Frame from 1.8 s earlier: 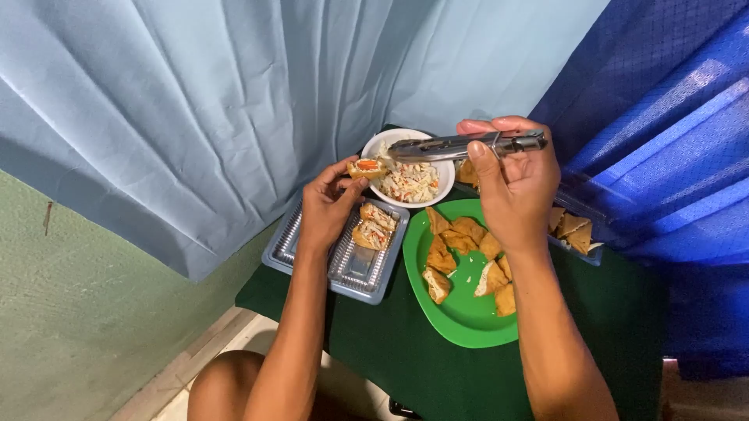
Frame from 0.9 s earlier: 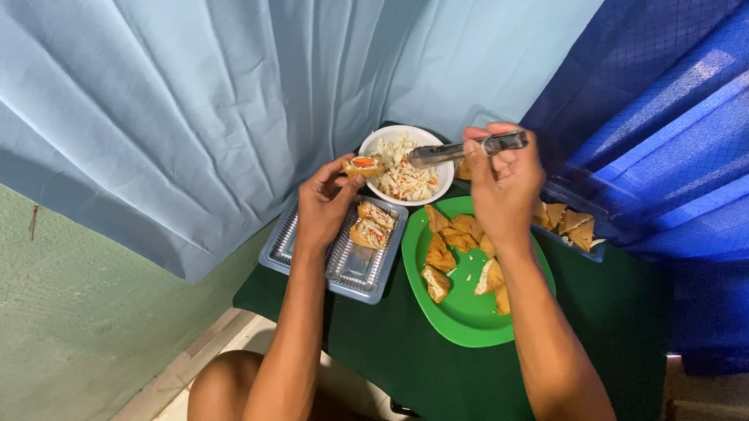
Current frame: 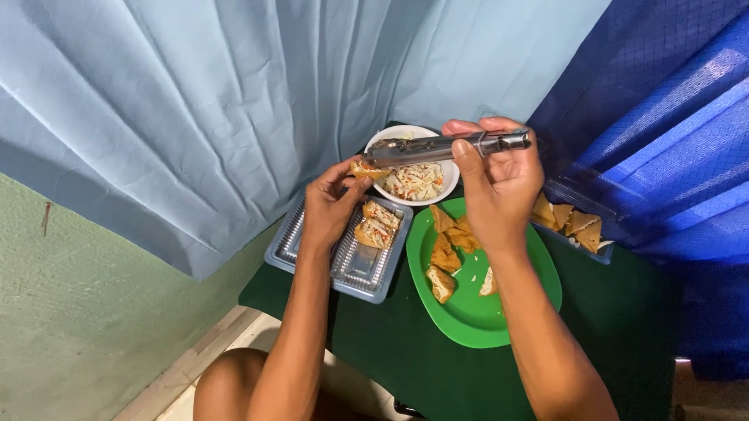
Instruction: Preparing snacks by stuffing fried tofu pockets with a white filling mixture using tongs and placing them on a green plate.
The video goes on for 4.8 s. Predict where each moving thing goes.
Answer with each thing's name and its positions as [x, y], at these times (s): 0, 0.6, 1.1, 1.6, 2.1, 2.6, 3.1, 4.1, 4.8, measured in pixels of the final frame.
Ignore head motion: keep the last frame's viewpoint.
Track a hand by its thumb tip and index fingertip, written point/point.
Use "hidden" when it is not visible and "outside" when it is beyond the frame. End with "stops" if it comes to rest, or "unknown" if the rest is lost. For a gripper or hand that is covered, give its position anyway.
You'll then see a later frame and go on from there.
metal tongs: [447, 147] [451, 155] [452, 156] [453, 156] [439, 158] [496, 148] [483, 154] [452, 149] [450, 151]
right hand: [454, 142]/[483, 122] [490, 140]/[496, 139] [486, 139]/[497, 136] [489, 139]/[499, 135] [478, 141]/[483, 144] [535, 137]/[547, 136] [493, 145]/[517, 133] [492, 133]/[502, 128] [486, 134]/[498, 131]

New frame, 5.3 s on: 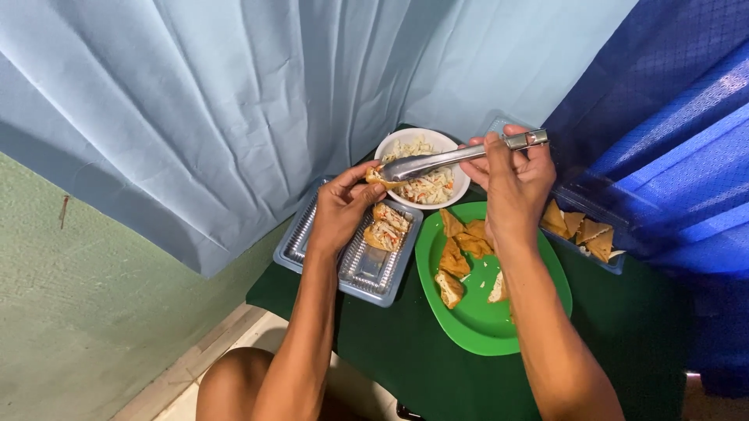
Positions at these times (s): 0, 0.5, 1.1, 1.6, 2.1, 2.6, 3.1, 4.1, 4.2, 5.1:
metal tongs: [463, 154] [468, 154] [470, 152] [467, 153] [472, 151] [454, 162] [482, 161] [467, 154] [459, 153] [468, 156]
right hand: [494, 133]/[509, 130] [507, 134]/[517, 131] [502, 132]/[516, 128] [489, 135]/[508, 123] [513, 133]/[524, 125] [494, 143]/[499, 146] [523, 145]/[527, 147] [474, 139]/[492, 129] [471, 141]/[483, 133] [492, 138]/[494, 139]

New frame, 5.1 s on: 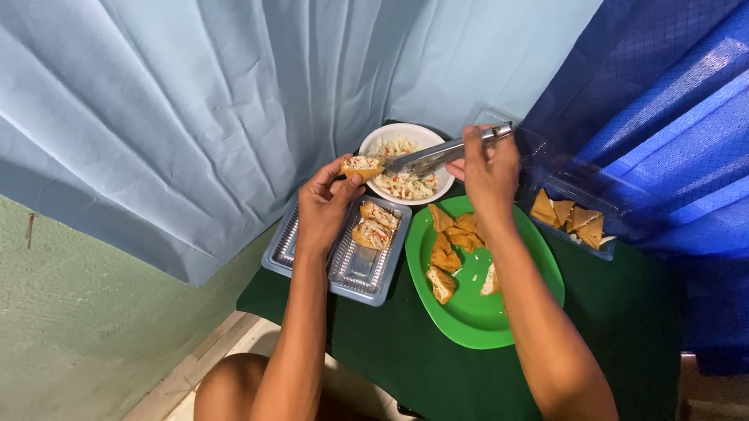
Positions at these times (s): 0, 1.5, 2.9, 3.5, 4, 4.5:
metal tongs: [451, 149] [438, 159] [438, 186] [451, 206] stops
stuffed fried tofu pocket: [363, 167] [360, 168] [350, 177] [386, 230] [413, 273] [411, 271]
left hand: [359, 178]/[349, 158] [358, 178]/[348, 157] [347, 189]/[337, 165] [382, 249]/[373, 215] [405, 285]/[397, 248] [406, 284]/[399, 248]
right hand: [473, 129]/[476, 131] [444, 149]/[457, 134] [462, 199]/[473, 184] [442, 260]/[444, 234] [426, 298]/[418, 272] [421, 295]/[415, 272]

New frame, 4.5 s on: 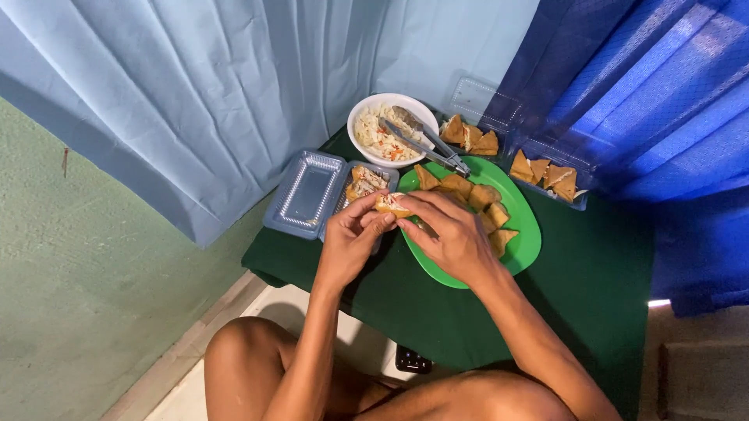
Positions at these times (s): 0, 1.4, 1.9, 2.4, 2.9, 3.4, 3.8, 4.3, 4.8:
stuffed fried tofu pocket: [394, 205] [403, 212] [401, 212] [402, 216] [401, 214] [406, 213] [401, 212] [406, 210] [411, 207]
left hand: [391, 219]/[385, 189] [382, 201]/[391, 195] [392, 214]/[396, 208] [398, 220]/[400, 213] [395, 217]/[397, 211] [393, 206]/[385, 196] [379, 194]/[371, 181] [378, 197]/[371, 200] [362, 167]/[373, 183]
right hand: [403, 221]/[396, 200] [405, 228]/[407, 199] [404, 227]/[404, 200] [406, 227]/[405, 204] [405, 228]/[405, 204] [407, 227]/[409, 202] [407, 225]/[410, 201] [411, 224]/[415, 201] [416, 222]/[424, 196]

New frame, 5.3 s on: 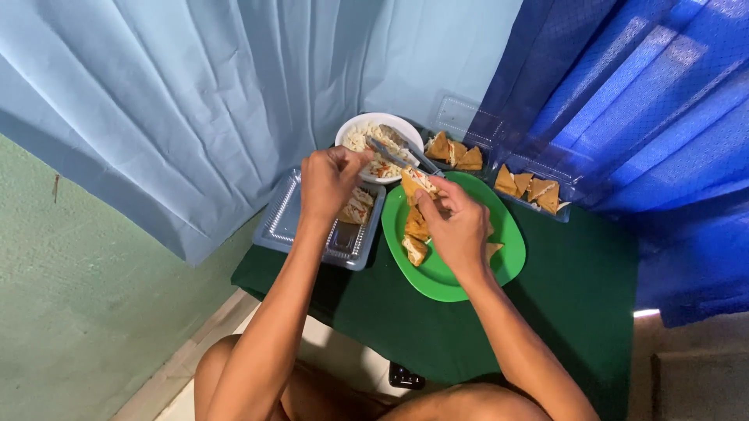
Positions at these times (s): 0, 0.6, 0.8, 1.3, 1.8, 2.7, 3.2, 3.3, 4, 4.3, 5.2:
stuffed fried tofu pocket: [418, 185] [417, 188] [417, 189] [416, 194] [417, 194] [415, 197] [403, 205] [399, 209] [379, 215] [367, 218] [331, 214]
left hand: [366, 156]/[363, 172] [349, 152]/[356, 150] [350, 157]/[358, 154] [353, 157]/[351, 155] [337, 157]/[358, 146] [342, 165]/[341, 118] [369, 202]/[363, 175] [371, 206]/[365, 181] [369, 233]/[367, 201] [365, 236]/[359, 205] [328, 228]/[323, 204]
right hand: [418, 197]/[430, 180] [417, 203]/[427, 184] [419, 205]/[429, 186] [421, 209]/[434, 190] [421, 208]/[435, 189] [419, 211]/[431, 190] [405, 218]/[414, 198] [401, 221]/[409, 201] [390, 230]/[389, 207] [378, 234]/[386, 196] [375, 225]/[371, 205]

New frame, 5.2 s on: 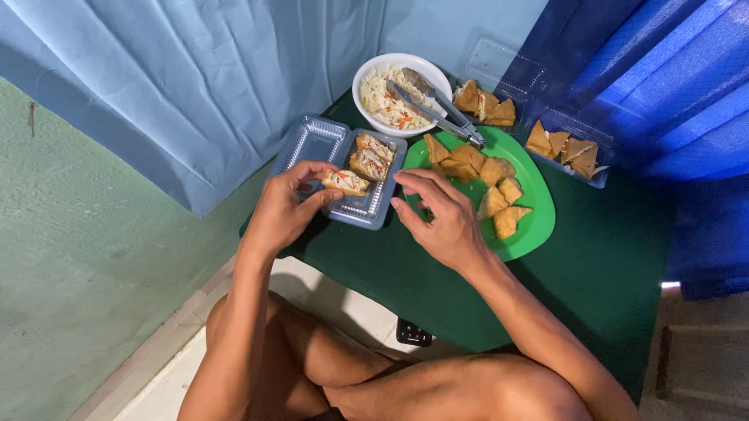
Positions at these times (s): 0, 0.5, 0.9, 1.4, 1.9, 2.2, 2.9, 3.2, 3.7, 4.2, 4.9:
stuffed fried tofu pocket: [346, 182] [358, 185] [361, 184] [360, 185] [364, 183] [362, 178] [362, 178] [362, 178] [362, 178] hidden hidden
split fried tofu pocket: [491, 203] [491, 203] [491, 203] [491, 203] [491, 203] [491, 203] [495, 195] [480, 177] [439, 176] [414, 168] [400, 174]
left hand: [341, 196]/[336, 169] [351, 196]/[349, 176] [348, 193]/[345, 160] [349, 196]/[349, 159] [354, 198]/[349, 157] [391, 203]/[386, 186] [413, 186]/[417, 177] [417, 184]/[425, 175] [419, 179]/[427, 163] [399, 169]/[404, 150] [386, 170]/[386, 152]
right hand: [395, 197]/[393, 174] [399, 199]/[394, 178] [399, 199]/[394, 180] [399, 201]/[395, 182] [403, 199]/[400, 181] [483, 167]/[479, 166] [496, 199]/[494, 188] [474, 182]/[475, 171] [442, 176]/[445, 164] [457, 168]/[452, 158] [444, 180]/[438, 156]

